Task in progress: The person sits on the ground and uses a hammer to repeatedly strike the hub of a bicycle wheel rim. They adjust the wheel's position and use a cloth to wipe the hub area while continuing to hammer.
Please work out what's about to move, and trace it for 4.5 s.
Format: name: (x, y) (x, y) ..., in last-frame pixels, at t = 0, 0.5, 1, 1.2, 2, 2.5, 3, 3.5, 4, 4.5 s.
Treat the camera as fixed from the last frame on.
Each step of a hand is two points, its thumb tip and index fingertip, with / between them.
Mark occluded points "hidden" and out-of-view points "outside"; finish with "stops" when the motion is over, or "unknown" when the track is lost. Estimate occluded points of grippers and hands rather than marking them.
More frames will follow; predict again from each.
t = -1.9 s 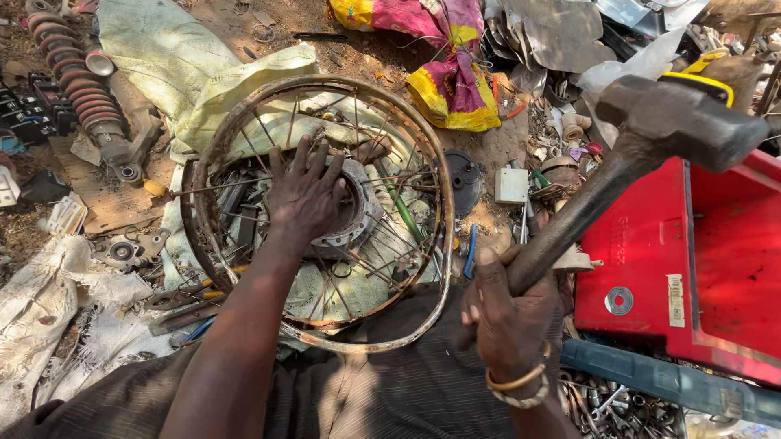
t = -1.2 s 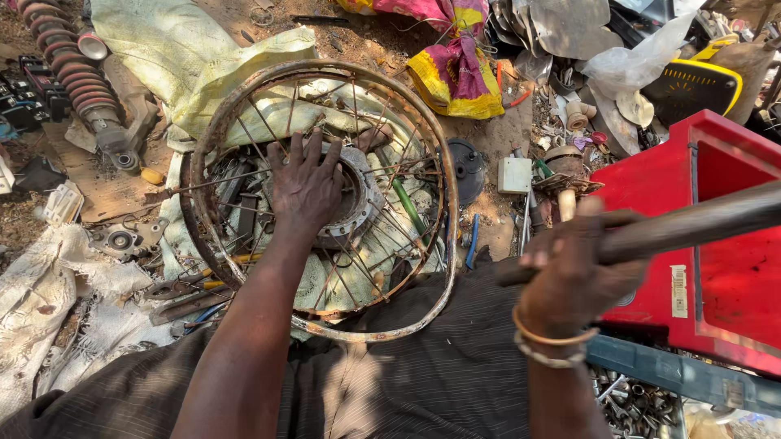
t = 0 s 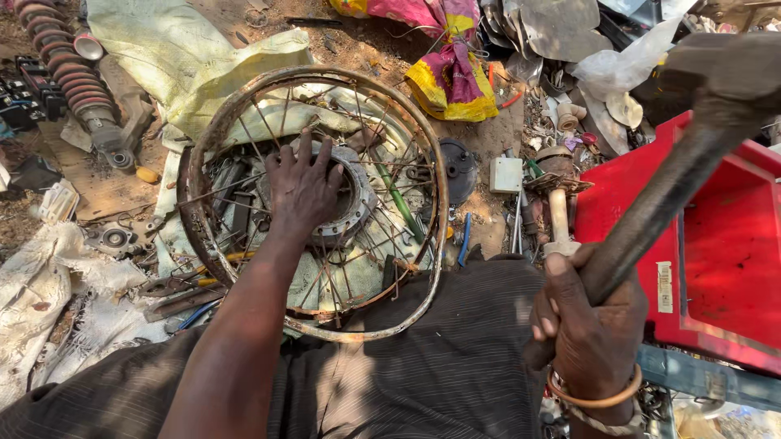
metal hammer: (677, 177) (485, 325) (498, 324) (496, 336) (452, 266) (403, 228) (391, 226) (582, 150) (411, 201) (443, 209)
rusty spoked wheel with hub: (321, 195) (327, 200) (344, 196) (350, 210) (342, 190) (330, 190) (330, 187) (327, 185) (323, 188) (331, 188)
left hand: (343, 164)/(328, 132) (229, 150)/(213, 144) (231, 208)/(217, 216) (320, 215)/(299, 183) (366, 178)/(359, 149) (354, 171)/(348, 148) (351, 166)/(347, 143) (348, 164)/(336, 137) stops
right hand: (555, 265)/(570, 267) (466, 376)/(476, 376) (475, 380)/(485, 382) (471, 385)/(482, 387) (421, 328)/(428, 334) (376, 275)/(389, 278) (370, 273)/(381, 275) (489, 238)/(496, 241) (388, 258)/(395, 262) (400, 237)/(415, 245)

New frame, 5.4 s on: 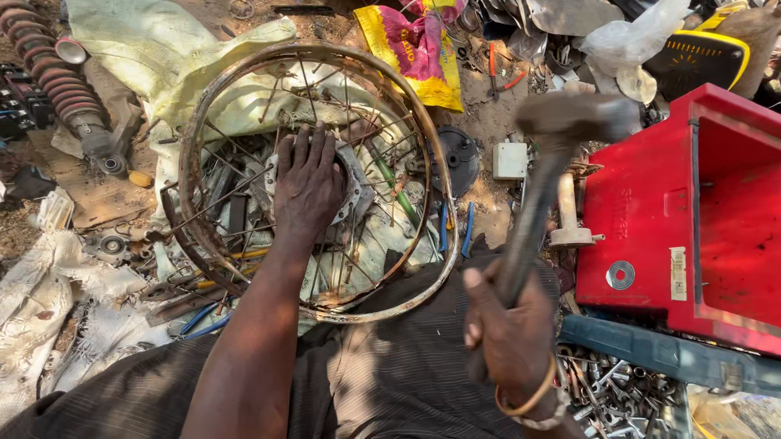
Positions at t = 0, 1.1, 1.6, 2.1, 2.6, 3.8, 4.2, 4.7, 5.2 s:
metal hammer: (537, 195) (412, 250) (487, 320) (495, 321) (491, 314) (516, 338) stops
left hand: (333, 167)/(325, 132) (332, 166)/(323, 134) (297, 245)/(293, 230) (319, 252)/(308, 231) (299, 330)/(274, 327) (269, 351)/(243, 343) (271, 338)/(258, 333) (288, 357)/(289, 343) (298, 319)/(308, 282)
right hand: (475, 283)/(486, 288) (395, 325)/(408, 323) (472, 369)/(478, 369) (475, 373)/(479, 371) (472, 366)/(477, 364) (498, 387)/(501, 384) stops

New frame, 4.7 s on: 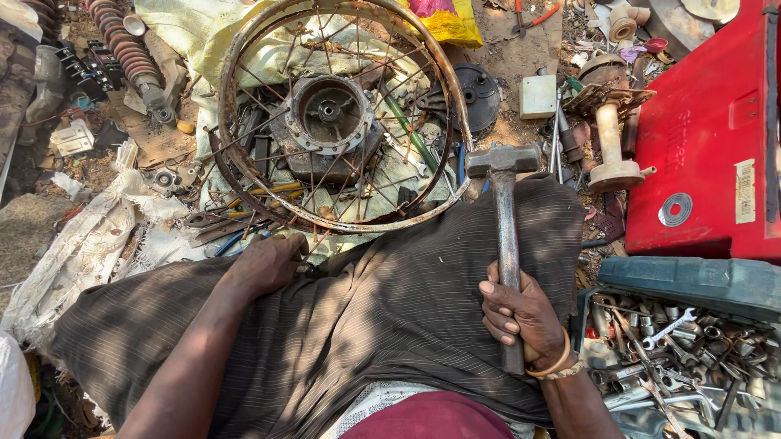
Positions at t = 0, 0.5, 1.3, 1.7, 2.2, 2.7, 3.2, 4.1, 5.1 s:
metal hammer: (505, 232) (506, 234) (496, 224) (495, 225) (493, 227) (460, 174) (488, 54) (587, 1) (380, 152)
left hand: (300, 263)/(303, 252) (307, 225)/(317, 194) (367, 222)/(368, 217) (336, 78)/(331, 62) (312, 83)/(325, 76) (342, 86)/(333, 64) (342, 90)/(334, 60) (337, 97)/(340, 66) (335, 94)/(328, 67)
right hand: (487, 281)/(493, 281) (489, 284)/(493, 283) (481, 273)/(482, 270) (477, 271)/(480, 269) (475, 279)/(485, 276) (441, 217)/(442, 232) (451, 133)/(451, 148) (494, 18)/(490, 55) (358, 190)/(373, 200)

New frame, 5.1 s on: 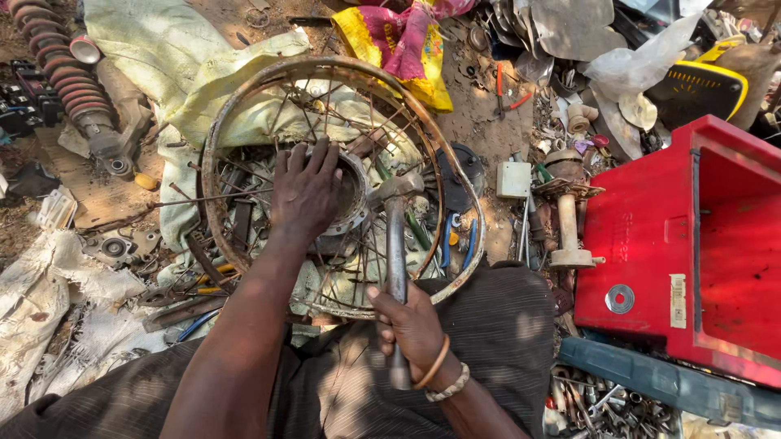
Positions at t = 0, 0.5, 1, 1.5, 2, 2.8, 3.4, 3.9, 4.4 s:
metal hammer: (395, 250) (595, 226) (691, 236) (546, 233) (396, 256) (675, 263) (675, 271) (472, 251) (376, 288)
rusty spoked wheel with hub: (322, 189) (328, 185) (328, 189) (333, 189) (331, 188) (331, 182) (332, 180) (331, 176) (321, 187)
right hand: (373, 292)/(385, 299) (490, 224)/(509, 226) (609, 197)/(610, 210) (500, 312)/(509, 312) (375, 333)/(389, 333) (549, 296)/(562, 297) (558, 285)/(573, 271) (443, 337)/(453, 333) (350, 336)/(365, 337)

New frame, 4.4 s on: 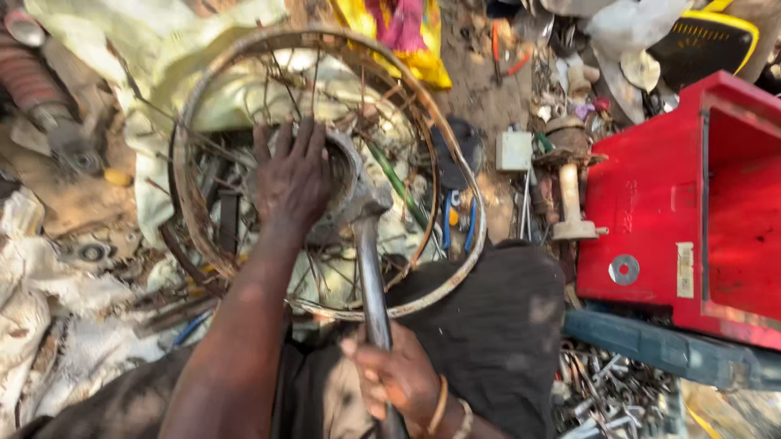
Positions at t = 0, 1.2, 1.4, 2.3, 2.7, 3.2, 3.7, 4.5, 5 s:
metal hammer: (371, 280) (537, 324) (528, 324) (514, 303) (511, 303) (502, 300) (491, 291) stops
rusty spoked wheel with hub: (309, 173) (396, 167) (445, 134) (257, 142) (246, 137) (222, 134) (256, 155) (301, 186) (314, 178)
left hand: (329, 142)/(320, 108) (394, 203)/(354, 216) (396, 117)/(362, 140) (414, 118)/(391, 123) (259, 158)/(242, 144) (244, 166)/(241, 158) (285, 192)/(287, 191) (287, 150)/(258, 140) (306, 153)/(296, 146)
right hand: (346, 332)/(362, 331) (514, 370)/(514, 367) (509, 367)/(509, 364) (500, 343)/(500, 343) (497, 345)/(497, 345) (492, 338)/(491, 337) (483, 334)/(482, 332) (474, 335)/(478, 332) (477, 341)/(482, 339)

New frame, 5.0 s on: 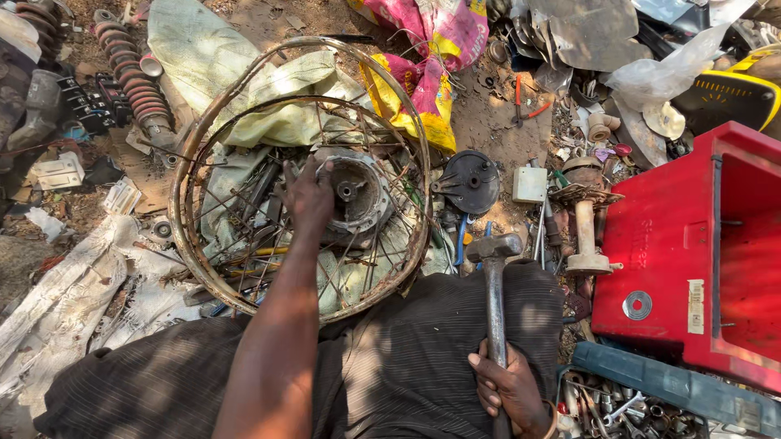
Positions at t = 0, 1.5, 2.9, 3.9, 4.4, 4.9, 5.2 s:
metal hammer: (495, 311) (406, 197) (399, 188) hidden hidden (376, 212) (425, 194)
rusty spoked wheel with hub: (339, 193) (330, 205) (336, 182) (316, 212) stops
left hand: (334, 169)/(326, 164) (332, 160)/(320, 151) (329, 167)/(315, 148) (335, 375)/(328, 374) (368, 364)/(356, 356) outside outside
right hand: (479, 359)/(485, 358) (400, 238)/(407, 241) (387, 234)/(397, 232) (370, 257)/(374, 251) unknown

